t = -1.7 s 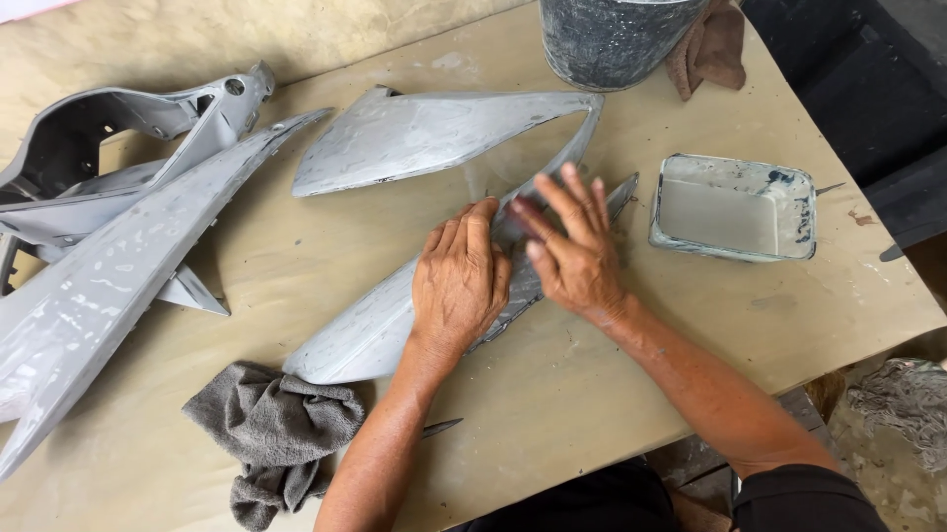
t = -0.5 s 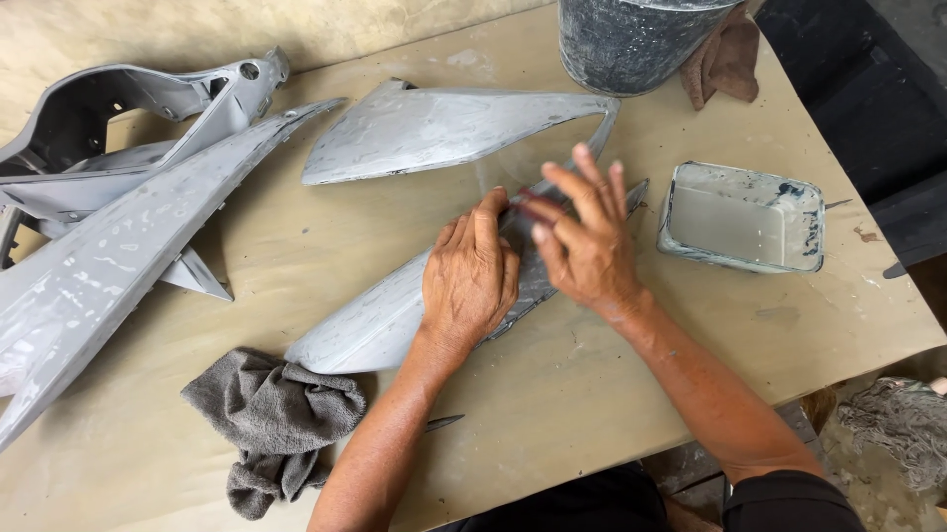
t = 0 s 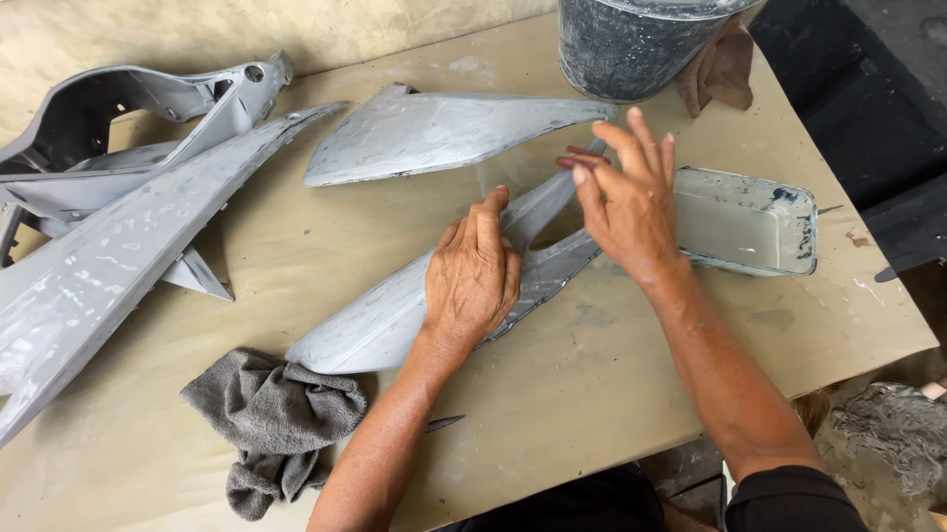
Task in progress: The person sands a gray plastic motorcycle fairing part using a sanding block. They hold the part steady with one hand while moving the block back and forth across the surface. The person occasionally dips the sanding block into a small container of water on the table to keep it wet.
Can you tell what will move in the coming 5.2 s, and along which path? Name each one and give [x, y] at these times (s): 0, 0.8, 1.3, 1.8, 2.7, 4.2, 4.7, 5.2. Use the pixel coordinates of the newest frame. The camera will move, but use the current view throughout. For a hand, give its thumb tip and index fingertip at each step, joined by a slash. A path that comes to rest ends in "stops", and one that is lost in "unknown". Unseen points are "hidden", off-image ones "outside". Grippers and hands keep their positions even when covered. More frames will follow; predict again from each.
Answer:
dark red sanding block: [582, 160] [607, 126] [609, 133] [603, 153] [588, 182] [559, 219] [634, 188] [726, 231]
left hand: [499, 243]/[503, 193] [506, 245]/[504, 194] [509, 249]/[508, 196] [507, 249]/[522, 206] [508, 250]/[524, 209] [510, 249]/[524, 208] [532, 243]/[535, 204] [724, 290]/[723, 248]
right hand: [581, 166]/[579, 172] [609, 132]/[600, 136] [613, 144]/[602, 140] [598, 172]/[592, 145] [588, 203]/[582, 165] [559, 236]/[548, 199] [634, 201]/[615, 188] [741, 257]/[730, 247]

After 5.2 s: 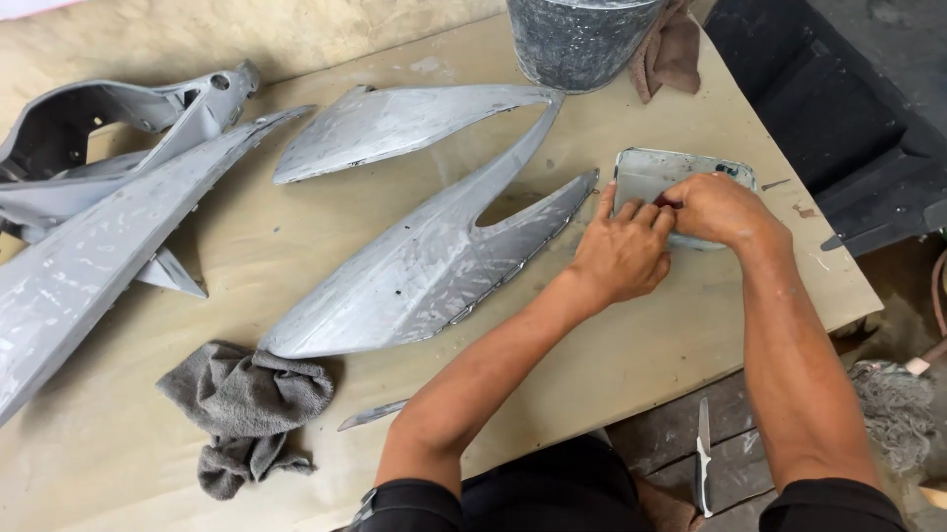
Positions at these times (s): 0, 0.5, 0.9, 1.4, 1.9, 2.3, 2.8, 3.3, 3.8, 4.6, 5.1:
dark red sanding block: [666, 201] [667, 200] [677, 164] [489, 186] [498, 169] [487, 164] [486, 154] [505, 138] [488, 162] [488, 164] [533, 110]
left hand: [663, 254]/[659, 215] [655, 227]/[642, 219] [654, 229]/[651, 196] [444, 202]/[425, 174] [464, 228]/[428, 187] [464, 230]/[428, 186] [464, 229]/[429, 185] [465, 228]/[430, 185] [462, 227]/[439, 183] [462, 226]/[437, 183] [461, 220]/[431, 181]
right hand: [680, 224]/[671, 217] [665, 204]/[680, 208] [681, 169]/[696, 174] [489, 210]/[479, 176] [494, 197]/[487, 155] [478, 181]/[479, 177] [481, 160]/[489, 168] [501, 147]/[514, 153] [482, 174]/[482, 170] [482, 177]/[482, 176] [532, 118]/[535, 123]

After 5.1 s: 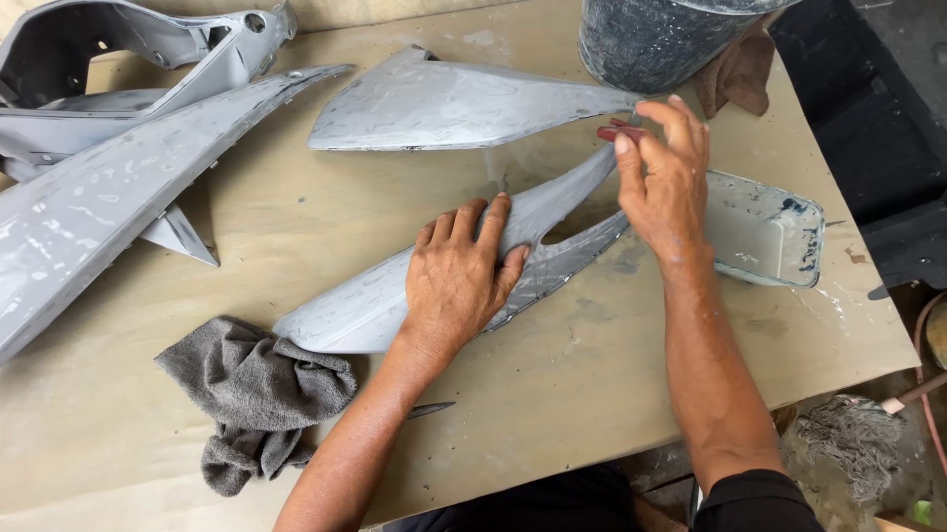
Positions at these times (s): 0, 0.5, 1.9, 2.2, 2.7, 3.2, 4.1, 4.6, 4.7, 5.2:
dark red sanding block: [620, 132] [644, 118] [645, 130] [640, 138] [613, 161] [626, 155] [556, 215] [551, 215] [582, 185] [593, 175]
right hand: [619, 141]/[616, 144] [640, 128]/[637, 134] [637, 146]/[636, 140] [631, 157]/[629, 134] [606, 178]/[604, 144] [619, 174]/[613, 140] [551, 231]/[544, 192] [549, 230]/[540, 195] [579, 203]/[572, 168] [589, 186]/[578, 177]

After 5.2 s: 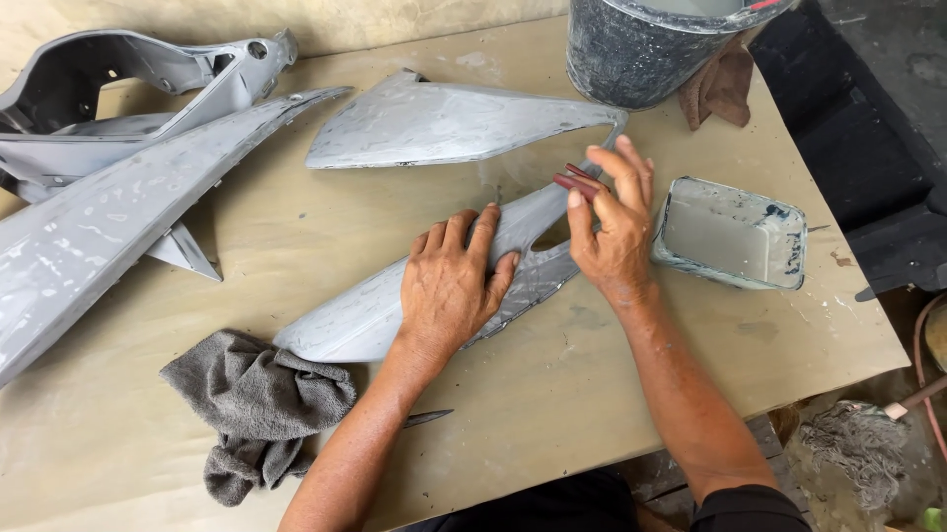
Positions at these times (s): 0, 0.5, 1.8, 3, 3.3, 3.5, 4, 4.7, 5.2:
dark red sanding block: [579, 183] [559, 194] [618, 144] [609, 174] [604, 182] [611, 175] [604, 187] [607, 180] [604, 179]
right hand: [575, 193]/[566, 186] [556, 198]/[546, 196] [615, 150]/[611, 152] [600, 195]/[605, 162] [589, 205]/[593, 171] [601, 198]/[604, 166] [596, 207]/[594, 173] stops

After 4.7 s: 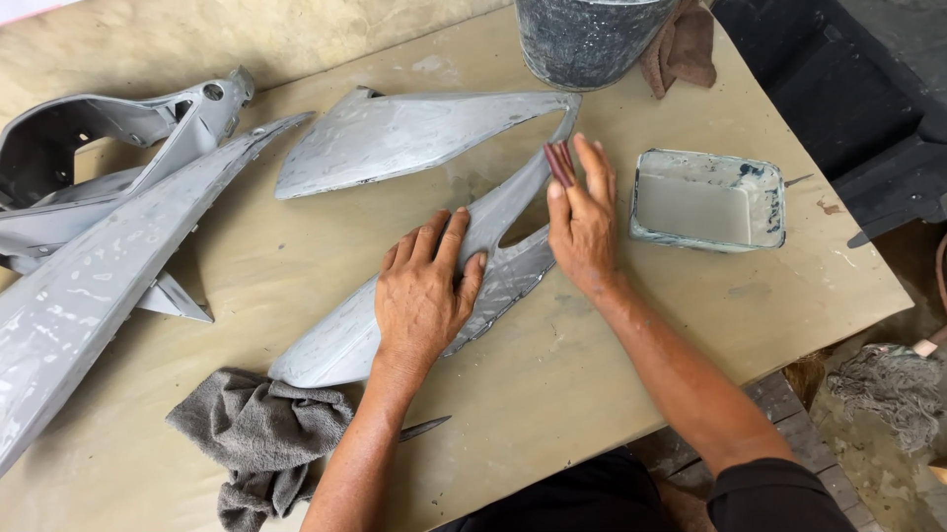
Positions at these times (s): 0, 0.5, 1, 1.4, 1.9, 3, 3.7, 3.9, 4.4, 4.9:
dark red sanding block: [561, 163] [558, 162] [534, 196] [529, 200] [526, 207] [509, 225] [501, 236] [510, 217] [498, 239] [517, 209]
right hand: [555, 184]/[551, 155] [552, 185]/[547, 151] [528, 220]/[522, 180] [525, 224]/[518, 183] [527, 226]/[514, 186] [512, 238]/[496, 203] [502, 254]/[484, 218] [512, 235]/[498, 196] [498, 260]/[480, 222] [520, 229]/[505, 190]

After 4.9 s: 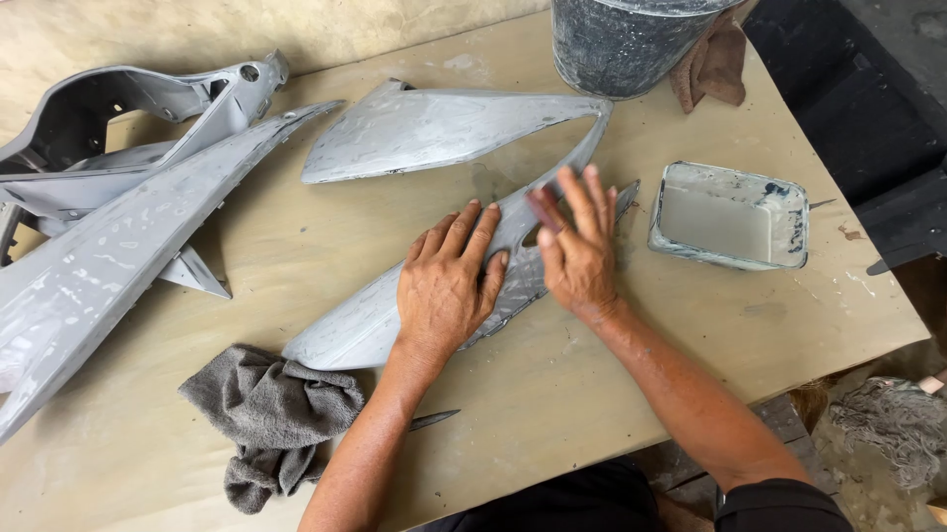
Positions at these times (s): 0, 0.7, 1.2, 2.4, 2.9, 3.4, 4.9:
dark red sanding block: [546, 208] [535, 221] [562, 184] [582, 165] [587, 164] [604, 141] [605, 141]
left hand: [502, 251]/[495, 204] [503, 251]/[497, 208] [510, 232]/[492, 219] [525, 225]/[511, 191] stops
right hand: [547, 228]/[535, 188] [539, 236]/[525, 200] [558, 204]/[554, 167] [576, 189]/[574, 152] [584, 186]/[578, 154] [597, 164]/[597, 133] [602, 159]/[600, 133]

